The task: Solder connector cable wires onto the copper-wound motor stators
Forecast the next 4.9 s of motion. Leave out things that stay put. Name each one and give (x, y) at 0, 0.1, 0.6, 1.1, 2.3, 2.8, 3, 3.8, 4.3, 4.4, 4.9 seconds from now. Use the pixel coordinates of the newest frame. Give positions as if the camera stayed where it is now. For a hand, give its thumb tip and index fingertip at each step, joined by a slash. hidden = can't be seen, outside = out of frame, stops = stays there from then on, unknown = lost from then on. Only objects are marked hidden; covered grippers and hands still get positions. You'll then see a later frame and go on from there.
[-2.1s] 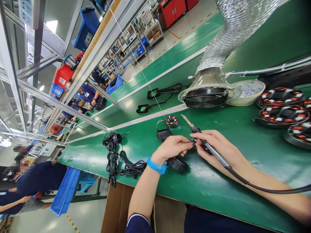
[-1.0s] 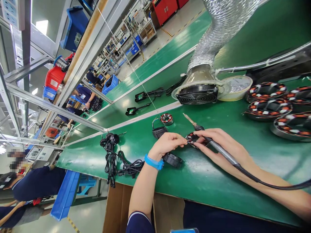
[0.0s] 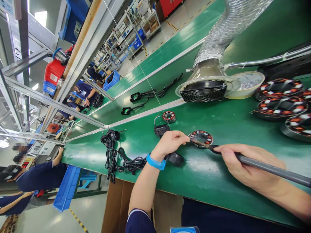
soldering iron: (253, 162) (253, 162) (256, 156) (256, 156) (212, 140) (212, 141) (212, 141) (210, 142) stops
thin solder wire: (155, 94) (155, 94) (155, 94) (155, 95) (149, 102) (152, 101) (151, 101) (156, 96) (151, 101) stops
left hand: (189, 139)/(188, 143) (190, 139)/(187, 143) (190, 139)/(187, 143) (190, 138)/(188, 142) (198, 150)/(185, 148) (195, 143)/(192, 149) (194, 144)/(184, 147) (195, 138)/(187, 142) (186, 138)/(182, 141) (185, 136)/(183, 141) (186, 137)/(182, 139)
right hand: (222, 145)/(216, 150) (222, 145)/(215, 149) (231, 142)/(222, 145) (232, 143)/(222, 145) (197, 143)/(193, 132) (197, 144)/(192, 132) (197, 144)/(192, 132) stops

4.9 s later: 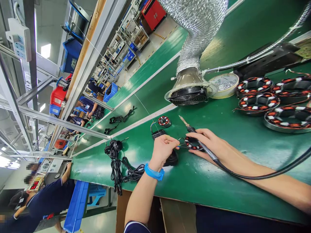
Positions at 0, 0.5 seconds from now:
left hand: (181, 141)/(177, 144) (182, 134)/(180, 145)

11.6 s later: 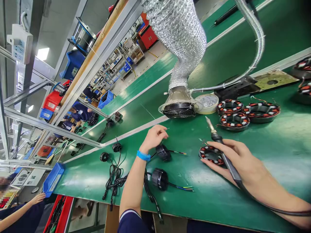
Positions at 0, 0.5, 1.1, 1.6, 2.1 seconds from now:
soldering iron: (225, 159) (217, 158) (227, 158) (216, 156) (211, 151)
thin solder wire: (150, 113) (151, 116) (157, 122) (163, 127) (153, 124)
copper-wound motor stator: (212, 155) (203, 154) (209, 153) (205, 154) (202, 152)
left hand: (166, 134)/(166, 137) (197, 165)/(191, 161) (205, 166)/(196, 169) (189, 145)/(193, 145) (180, 145)/(180, 147)
right hand: (206, 156)/(206, 143) (201, 157)/(197, 146) (205, 156)/(203, 145) (205, 164)/(195, 147) (203, 164)/(195, 147)

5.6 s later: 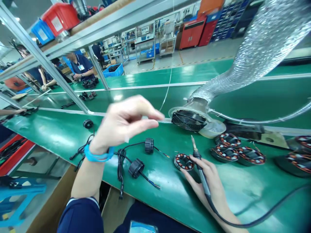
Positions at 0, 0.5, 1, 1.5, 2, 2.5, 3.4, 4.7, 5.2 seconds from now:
soldering iron: (201, 172) (193, 164) (186, 151) (180, 148) (178, 146) (183, 151) (204, 162) (204, 162) (193, 156)
copper-wound motor stator: (184, 162) (181, 157) (177, 151) (174, 149) (172, 149) (173, 152) stops
black motor housing with cable: (149, 146) (149, 149) (151, 154) stops
right hand: (183, 167)/(190, 156) (180, 160)/(182, 151) (173, 148)/(174, 141) (168, 142)/(170, 137) (167, 141)/(167, 134) (170, 146)/(169, 140) (189, 151)/(183, 154) (189, 150)/(184, 152) (179, 145)/(175, 144)

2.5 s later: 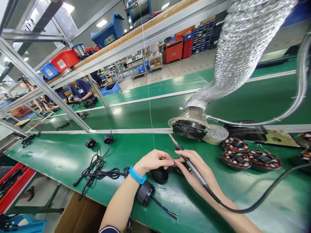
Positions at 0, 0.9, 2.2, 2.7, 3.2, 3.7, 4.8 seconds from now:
soldering iron: (190, 165) (216, 175) (216, 175) (202, 169) (186, 163) (188, 164) (220, 189)
left hand: (177, 165)/(171, 167) (170, 160)/(169, 161) (171, 159)/(169, 161) (170, 159)/(170, 161) (173, 159)/(169, 163) (170, 158)/(169, 159) (170, 158)/(168, 161)
right hand: (177, 160)/(174, 153) (198, 164)/(192, 168) (197, 163)/(192, 166) (186, 159)/(181, 157) (175, 157)/(169, 151) (177, 159)/(172, 153) (200, 172)/(194, 173)

